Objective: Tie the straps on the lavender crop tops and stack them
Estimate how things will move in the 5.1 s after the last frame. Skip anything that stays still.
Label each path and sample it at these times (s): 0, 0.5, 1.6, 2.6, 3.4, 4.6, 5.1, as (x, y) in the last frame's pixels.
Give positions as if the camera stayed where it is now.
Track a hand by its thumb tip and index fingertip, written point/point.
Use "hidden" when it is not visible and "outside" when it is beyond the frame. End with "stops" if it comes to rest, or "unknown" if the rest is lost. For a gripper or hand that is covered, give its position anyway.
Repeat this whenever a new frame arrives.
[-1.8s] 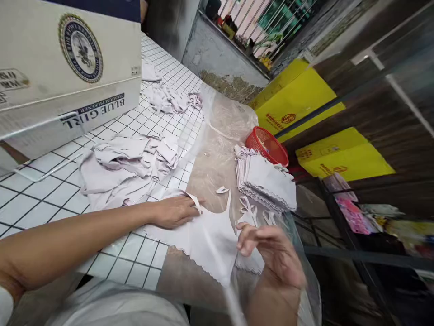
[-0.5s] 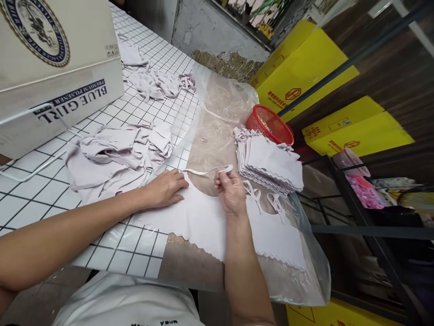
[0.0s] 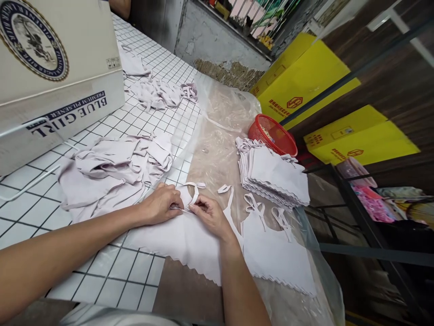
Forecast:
left hand: (179, 211)/(182, 211) (182, 212)/(180, 214) (180, 211)/(177, 211) (187, 237)/(204, 220) (229, 242)/(233, 224) (225, 241)/(229, 223) (225, 241)/(229, 227)
right hand: (188, 204)/(191, 209) (188, 208)/(196, 215) (189, 202)/(193, 199) (188, 164)/(191, 157) (226, 197)/(227, 199) (235, 219)/(237, 224) (238, 217)/(237, 228)

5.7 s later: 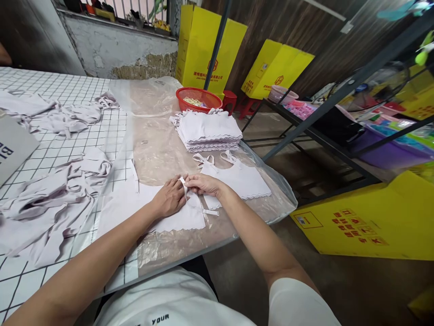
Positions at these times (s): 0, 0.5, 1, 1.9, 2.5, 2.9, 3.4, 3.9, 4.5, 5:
lavender crop top: (159, 207) (158, 206) (155, 207) (158, 208) (157, 207) (157, 207) (154, 209) (153, 206) (150, 222) (150, 302)
left hand: (185, 197)/(189, 189) (186, 196)/(191, 185) (187, 196)/(191, 186) (175, 195)/(176, 196) (176, 195)/(176, 197) (177, 195)/(176, 198) (177, 196)/(173, 199) (103, 217)/(94, 223) (112, 241)/(100, 236) unknown
right hand: (181, 185)/(187, 185) (203, 223)/(206, 230) (226, 231)/(216, 239) (178, 188)/(181, 188) (177, 189)/(180, 190) (177, 191)/(180, 193) (173, 188)/(177, 189) (198, 215)/(206, 216) (196, 220)/(203, 220) (226, 210)/(228, 201)

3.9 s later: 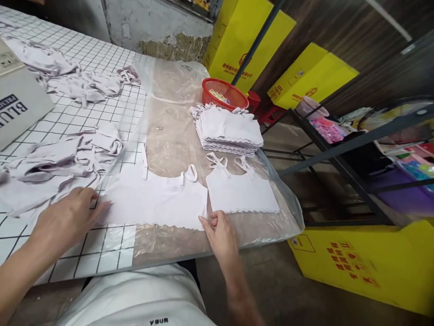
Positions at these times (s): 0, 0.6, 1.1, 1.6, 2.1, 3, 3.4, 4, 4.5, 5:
lavender crop top: (160, 199) (156, 216) (155, 319) (247, 131) (263, 185) (251, 194) (243, 193) (247, 195) stops
lavender crop top: hidden hidden hidden hidden hidden hidden hidden (59, 169) (64, 165) (115, 168)
left hand: (107, 197)/(96, 200) (112, 224)/(101, 215) unknown
right hand: (201, 216)/(209, 219) (198, 220)/(205, 222) (243, 226)/(244, 214) (278, 126)/(285, 126) (269, 177)/(275, 178) (273, 198)/(273, 199) (256, 180)/(257, 173) (245, 179)/(248, 170) (160, 177)/(157, 175) (174, 168)/(174, 166)

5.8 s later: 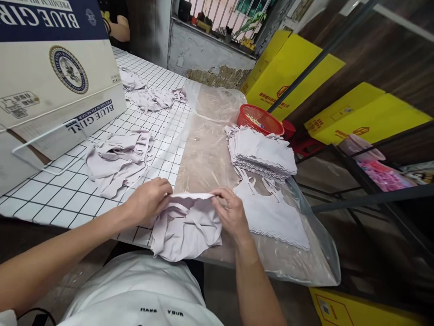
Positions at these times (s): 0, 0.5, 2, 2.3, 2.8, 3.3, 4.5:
lavender crop top: (186, 225) (193, 222) (195, 219) (209, 190) (208, 190) (191, 192) (219, 192)
left hand: (170, 196)/(169, 200) (152, 167)/(150, 168) (212, 187)/(202, 186) (199, 145)/(181, 144) (183, 149)/(172, 147) (186, 196)/(179, 198) (209, 178)/(204, 168)
right hand: (210, 197)/(207, 199) (233, 216)/(230, 219) (219, 211)/(217, 210) (243, 206)/(235, 201) (250, 181)/(243, 181) (193, 209)/(196, 205) (234, 177)/(229, 175)

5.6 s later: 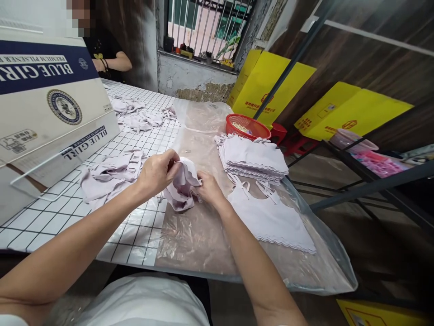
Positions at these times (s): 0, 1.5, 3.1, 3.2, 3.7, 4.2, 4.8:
lavender crop top: (182, 183) (191, 178) (183, 159) (180, 161) (159, 176) (179, 201) (179, 201)
left hand: (177, 165)/(177, 165) (142, 158)/(129, 160) unknown

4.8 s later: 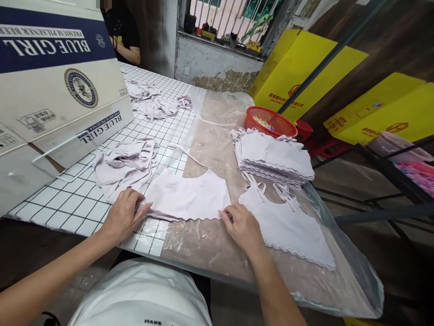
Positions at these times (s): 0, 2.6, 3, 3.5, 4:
lavender crop top: (189, 196) (198, 188) (192, 214) (191, 212) (187, 219)
left hand: (150, 202)/(146, 202) (165, 171)/(158, 169) (151, 206)/(153, 191) (155, 194)/(149, 197) (149, 199)/(137, 198)
right hand: (222, 208)/(224, 213) (233, 208)/(233, 210) (225, 230)/(224, 217) (232, 229)/(236, 219) (233, 238)/(233, 231)

